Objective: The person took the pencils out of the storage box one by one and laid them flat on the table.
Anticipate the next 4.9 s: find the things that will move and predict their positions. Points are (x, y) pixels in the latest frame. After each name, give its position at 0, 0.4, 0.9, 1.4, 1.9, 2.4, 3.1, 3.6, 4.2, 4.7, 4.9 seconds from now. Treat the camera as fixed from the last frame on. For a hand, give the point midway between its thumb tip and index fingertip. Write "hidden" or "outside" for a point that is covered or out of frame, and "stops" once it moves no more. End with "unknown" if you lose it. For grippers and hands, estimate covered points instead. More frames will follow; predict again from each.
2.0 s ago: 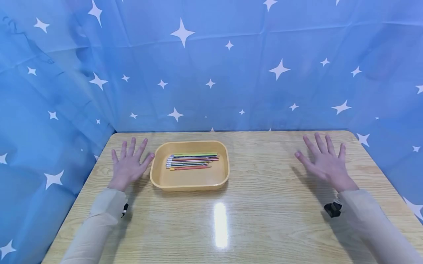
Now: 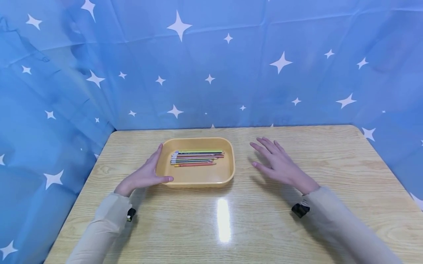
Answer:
red pencil with yellow eraser: (196, 165) (196, 165) (196, 165) (196, 165) (196, 165) (196, 166) (196, 168) (193, 155) (224, 148) (262, 160) (272, 165)
right hand: (258, 154) (243, 156) (229, 157) (210, 163) (204, 166) (205, 168) (204, 170) (202, 161) (234, 154) (271, 165) (280, 169)

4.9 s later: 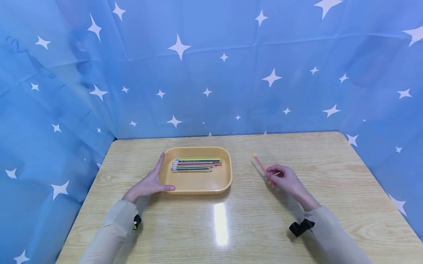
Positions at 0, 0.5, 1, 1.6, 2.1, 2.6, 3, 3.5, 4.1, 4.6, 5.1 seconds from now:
red pencil with yellow eraser: (265, 171) (287, 174) (303, 174) stops
right hand: (272, 174) (294, 174) (310, 175) (310, 174) (302, 167) (277, 164) (259, 163) (241, 163) (221, 166) (203, 172) (194, 172)

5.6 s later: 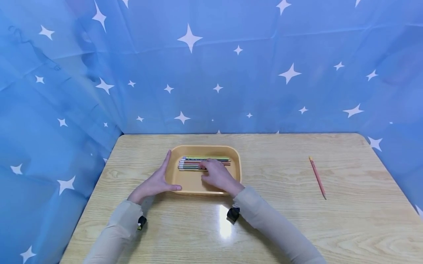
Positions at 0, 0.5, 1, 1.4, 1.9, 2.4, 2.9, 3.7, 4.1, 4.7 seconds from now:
yellow and black striped pencil: (199, 170) (199, 173) (199, 175) (201, 177) (201, 176) (200, 176) (209, 165) (250, 178) (260, 181) (288, 180)
right hand: (205, 173) (209, 173) (208, 175) (208, 180) (207, 179) (205, 177) (215, 168) (259, 181) (269, 184) (296, 181)

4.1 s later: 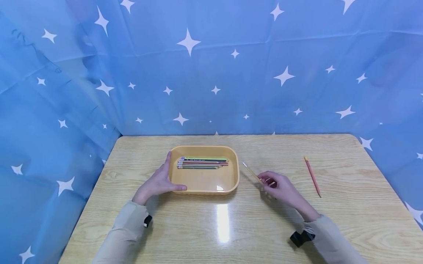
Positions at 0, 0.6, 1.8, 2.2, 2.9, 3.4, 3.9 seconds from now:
yellow and black striped pencil: (258, 178) (283, 176) (318, 175) stops
right hand: (266, 182) (292, 179) (325, 178) (327, 178) (319, 174) (293, 171) (263, 166)

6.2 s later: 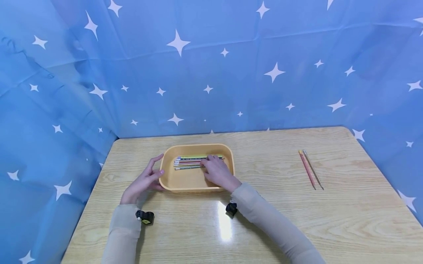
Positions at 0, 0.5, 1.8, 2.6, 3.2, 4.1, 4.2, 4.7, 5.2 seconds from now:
blue striped pencil: (195, 168) (195, 168) (198, 171) (211, 159) (243, 158) (275, 169) (279, 169) (295, 169) (302, 171)
right hand: (208, 170) (208, 171) (210, 172) (226, 165) (257, 167) (288, 178) (291, 178) (308, 180) (314, 179)

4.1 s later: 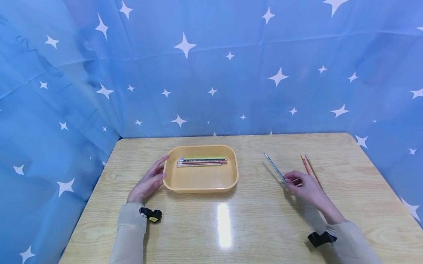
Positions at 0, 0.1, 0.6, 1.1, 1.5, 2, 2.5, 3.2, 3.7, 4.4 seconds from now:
blue striped pencil: (278, 172) (282, 172) (298, 172) (305, 174) stops
right hand: (290, 181) (294, 182) (310, 184) (316, 183) (315, 183) (312, 180) (299, 178) (255, 170) (235, 168) (225, 169)

